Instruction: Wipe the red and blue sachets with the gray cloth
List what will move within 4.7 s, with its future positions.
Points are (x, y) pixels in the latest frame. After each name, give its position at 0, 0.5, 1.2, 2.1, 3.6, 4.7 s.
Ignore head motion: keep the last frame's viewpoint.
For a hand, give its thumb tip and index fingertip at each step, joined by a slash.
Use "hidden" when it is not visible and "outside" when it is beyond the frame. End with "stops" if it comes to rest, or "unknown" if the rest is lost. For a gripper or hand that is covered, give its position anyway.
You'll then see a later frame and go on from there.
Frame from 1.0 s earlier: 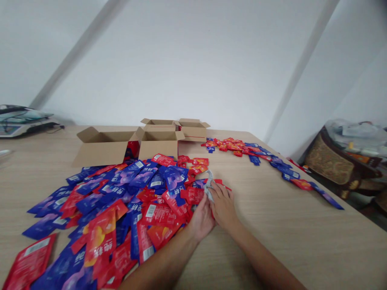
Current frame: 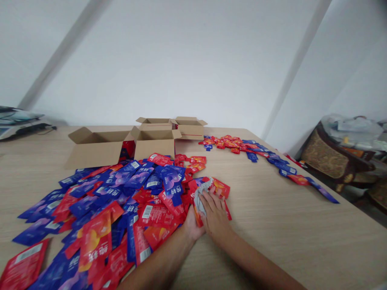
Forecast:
gray cloth: (202, 197) (219, 184) (229, 191) (229, 191) (202, 196) (201, 193)
red sachet: (198, 214) (203, 207) (163, 215) stops
blue sachet: (252, 157) (252, 157) (252, 157) (240, 159) (209, 182) hidden
right hand: (203, 208)/(199, 193) (216, 191)/(216, 183) (202, 156)/(198, 155) (245, 169)/(245, 168) (212, 202)/(207, 194) (204, 211)/(198, 199)

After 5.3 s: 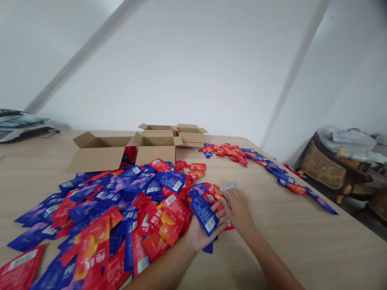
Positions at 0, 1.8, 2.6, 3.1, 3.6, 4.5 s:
gray cloth: (227, 191) (237, 199) (237, 199) (235, 203) (202, 210) (204, 210)
blue sachet: (204, 213) (176, 179) stops
red sachet: (241, 160) (242, 161) (244, 170) (214, 212) (205, 199) (204, 199)
left hand: (208, 206)/(219, 205) (215, 209)/(227, 228) (211, 205)/(226, 208) (208, 202)/(223, 204) (205, 203)/(210, 207) (208, 208)/(210, 209)
right hand: (222, 201)/(220, 196) (245, 171)/(245, 169) (256, 163)/(253, 162) (232, 195)/(229, 186) (206, 218)/(203, 212) (203, 223)/(201, 217)

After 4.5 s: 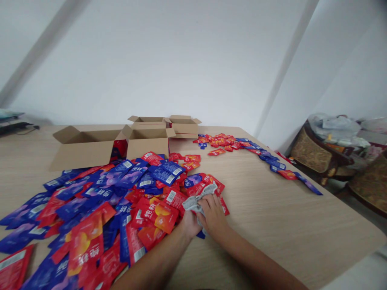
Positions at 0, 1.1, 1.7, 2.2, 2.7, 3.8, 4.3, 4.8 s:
gray cloth: (198, 200) (229, 192) (229, 192) (229, 192) (229, 192) (208, 195) (224, 184) (203, 203)
red sachet: (197, 190) (153, 174) stops
red sachet: (217, 151) (217, 151) (218, 155) (236, 173) (234, 171) (200, 193) (214, 203) (198, 216)
left hand: (202, 198)/(204, 199) (193, 190)/(210, 188) (195, 191)/(211, 190) (197, 191)/(212, 192) (198, 191)/(209, 188) (205, 195)/(210, 191) (209, 200)/(208, 190) (200, 192)/(211, 191)
right hand: (198, 213)/(195, 207) (195, 158)/(192, 154) (217, 158)/(216, 156) (239, 177)/(239, 173) (242, 167)/(238, 165) (211, 193)/(206, 182) (225, 182)/(227, 172) (204, 202)/(196, 189)

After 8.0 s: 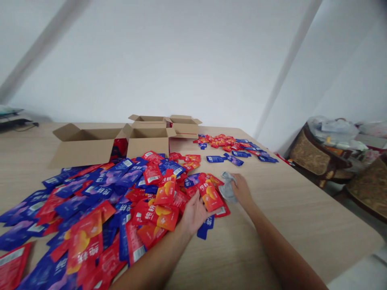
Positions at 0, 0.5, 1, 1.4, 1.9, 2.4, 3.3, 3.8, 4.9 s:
gray cloth: (227, 186) (208, 193) (200, 206) (231, 189) (228, 195) (228, 195) (225, 195) (200, 205) (204, 203)
red sachet: (209, 194) (204, 198) (200, 200) (196, 202) (190, 168) (161, 173) stops
blue sachet: (215, 159) (215, 159) (215, 159) (215, 159) (215, 159) (210, 158) (202, 202) hidden hidden
right hand: (232, 181)/(226, 175) (214, 187)/(210, 177) (200, 203)/(194, 190) (205, 201)/(203, 185) (199, 167)/(195, 160) (213, 162)/(211, 157) (225, 194)/(220, 186) (195, 210)/(187, 196) (198, 208)/(189, 195)

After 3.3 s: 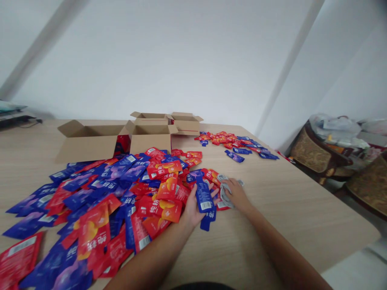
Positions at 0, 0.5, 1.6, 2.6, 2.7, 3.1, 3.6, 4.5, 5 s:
gray cloth: (227, 190) (202, 198) (207, 196) (217, 171) (217, 171) (217, 171) (217, 171) (198, 201) (222, 187)
blue sachet: (204, 197) hidden hidden (172, 157) (150, 152) stops
blue sachet: (235, 156) (235, 156) (235, 156) (235, 156) (235, 156) (230, 156) (205, 184) (201, 184) (209, 202)
right hand: (227, 189)/(221, 181) (197, 204)/(190, 191) (200, 202)/(192, 189) (201, 155)/(198, 153) (207, 152)/(206, 148) (237, 162)/(235, 162) unknown

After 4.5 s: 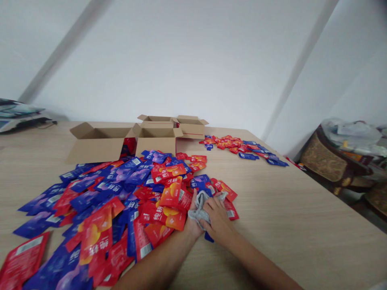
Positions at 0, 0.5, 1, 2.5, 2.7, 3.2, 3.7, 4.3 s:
gray cloth: (203, 209) (228, 195) (209, 198) (231, 194) (231, 194) (231, 194) (231, 194) (233, 198)
blue sachet: (206, 190) (214, 210) (199, 215) (194, 225) (194, 227) (218, 225) stops
blue sachet: (249, 156) (249, 156) (249, 156) (249, 156) (249, 156) (249, 156) (242, 157) (212, 195)
left hand: (198, 192)/(207, 192) (211, 196)/(216, 194) (202, 196)/(209, 194) unknown
right hand: (202, 215)/(201, 209) (228, 193)/(227, 187) (211, 207)/(206, 201) (192, 212)/(196, 209) (192, 215)/(197, 214) (220, 152)/(217, 151) (239, 161)/(240, 156) (224, 192)/(217, 181)

